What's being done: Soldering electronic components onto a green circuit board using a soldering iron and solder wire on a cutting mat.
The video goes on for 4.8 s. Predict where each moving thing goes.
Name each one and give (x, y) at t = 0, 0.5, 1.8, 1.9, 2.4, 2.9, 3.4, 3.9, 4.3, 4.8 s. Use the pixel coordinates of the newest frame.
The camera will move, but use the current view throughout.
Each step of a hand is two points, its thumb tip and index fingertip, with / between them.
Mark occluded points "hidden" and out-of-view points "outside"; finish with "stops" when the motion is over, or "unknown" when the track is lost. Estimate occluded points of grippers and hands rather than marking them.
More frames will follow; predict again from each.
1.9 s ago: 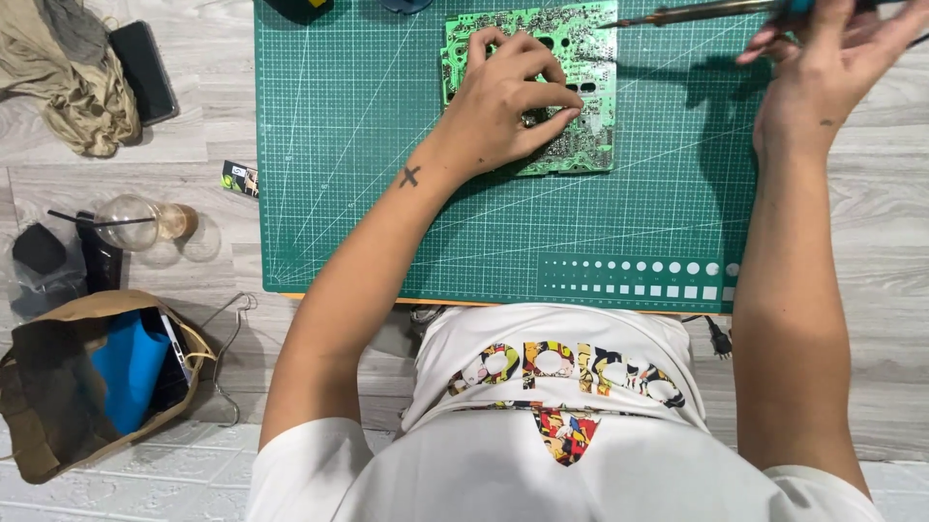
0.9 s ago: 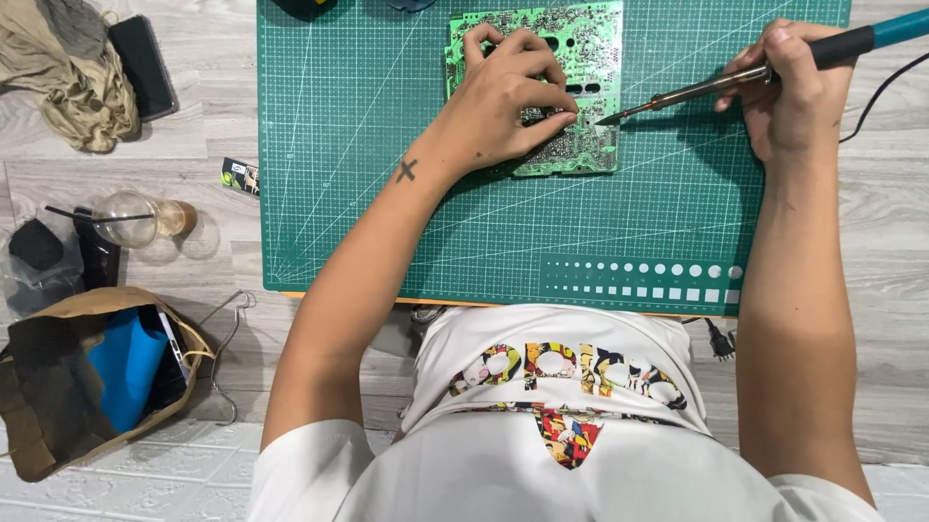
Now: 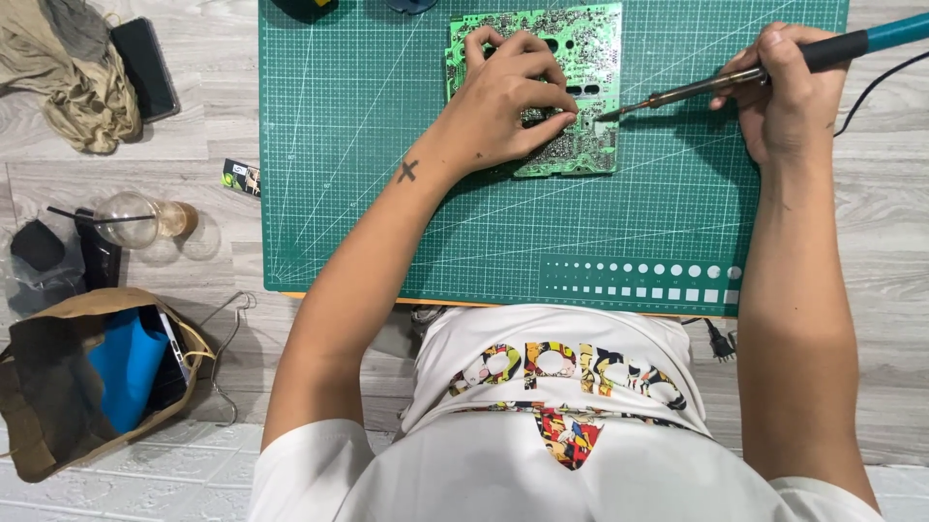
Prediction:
teal and black soldering iron: (765, 70) (765, 70) (775, 70) (773, 67) (776, 67) (777, 66) (775, 66) (777, 66) stops
left hand: (574, 118)/(571, 118) (573, 112)/(570, 110) (535, 39)/(531, 44) (530, 36)/(527, 38) (523, 27)/(522, 27) (529, 36)/(528, 36) stops
right hand: (766, 35)/(759, 53) (760, 36)/(753, 58) (751, 38)/(740, 73) (755, 37)/(745, 67) (749, 39)/(746, 62) (747, 42)/(745, 64) (747, 43)/(738, 70) (746, 41)/(740, 68) (742, 44)/(737, 72) (742, 41)/(740, 62)

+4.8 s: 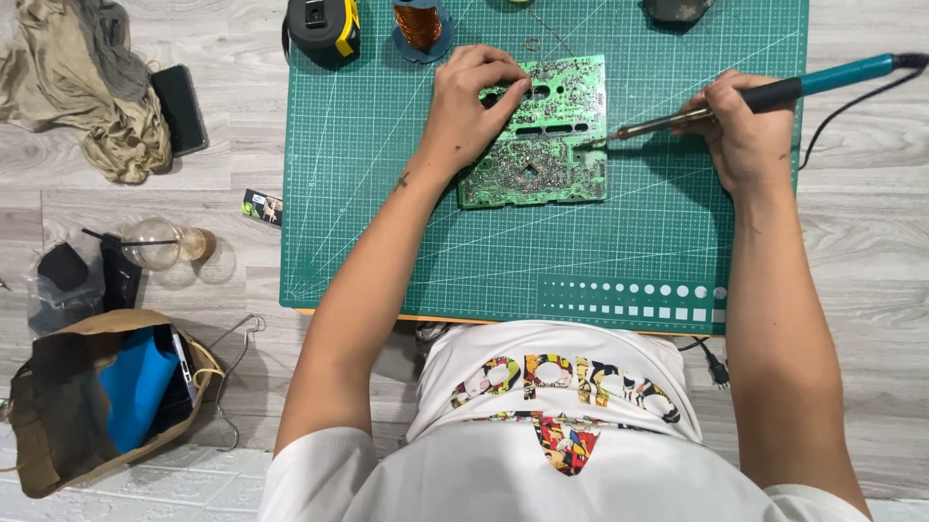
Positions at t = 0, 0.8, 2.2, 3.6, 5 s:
left hand: (526, 82)/(526, 83) (568, 126)/(570, 119) (557, 130)/(554, 124) (575, 128)/(566, 124) (574, 149)/(573, 145)
right hand: (711, 83)/(711, 100) (757, 63)/(736, 80) (770, 47)/(752, 70) (772, 52)/(756, 71) (748, 64)/(730, 89)

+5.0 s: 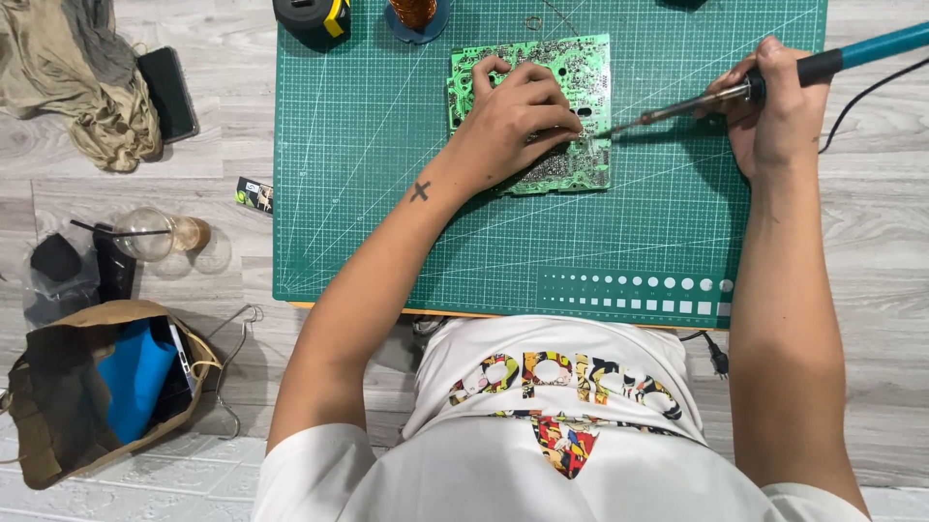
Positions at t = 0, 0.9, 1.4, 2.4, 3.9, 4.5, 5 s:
left hand: (576, 138)/(575, 133) (573, 131)/(572, 124) (573, 135)/(573, 125) (573, 134)/(573, 127) (574, 134)/(574, 126) (573, 120)/(569, 116) (536, 75)/(536, 75)
right hand: (764, 45)/(743, 72) (758, 43)/(740, 71) (757, 47)/(742, 75) (766, 42)/(745, 66) (776, 40)/(763, 58) (773, 41)/(753, 64) (771, 44)/(753, 63)

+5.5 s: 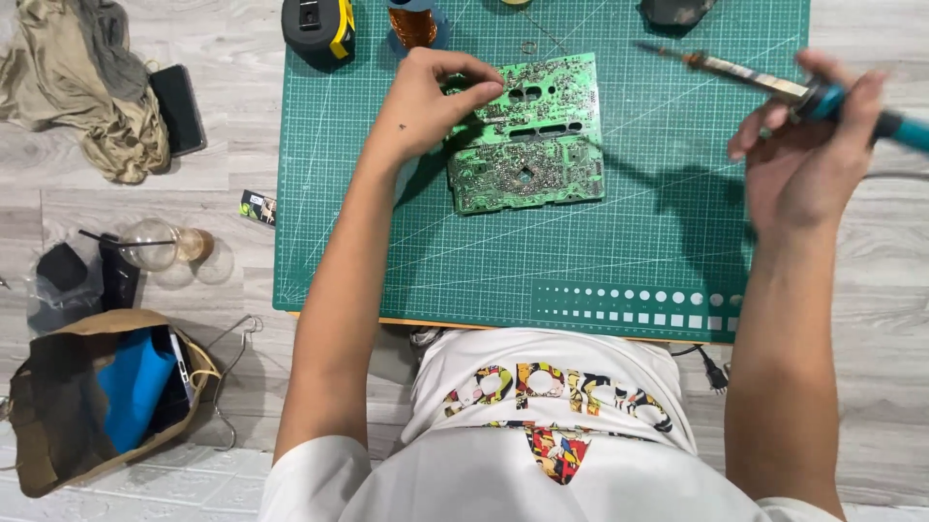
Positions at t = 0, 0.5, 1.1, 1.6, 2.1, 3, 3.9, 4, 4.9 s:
green circuit board: (524, 135) (530, 175) (536, 210) (538, 216) (535, 224) stops
teal and black soldering iron: (813, 99) (757, 232) (747, 174) (746, 185) (745, 185) (732, 186) stops
left hand: (502, 84)/(505, 89) (480, 178)/(481, 175) (478, 215)/(479, 213) (524, 130)/(525, 135) (512, 137)/(508, 144) (515, 142)/(510, 143) (528, 157)/(523, 154) stops
right hand: (880, 82)/(801, 57) (728, 205)/(712, 189) (719, 160)/(713, 162) (710, 171)/(698, 172) (707, 170)/(696, 173) (695, 176)/(682, 174) (694, 175)/(680, 172) (692, 178)/(678, 177) (693, 172)/(682, 169)

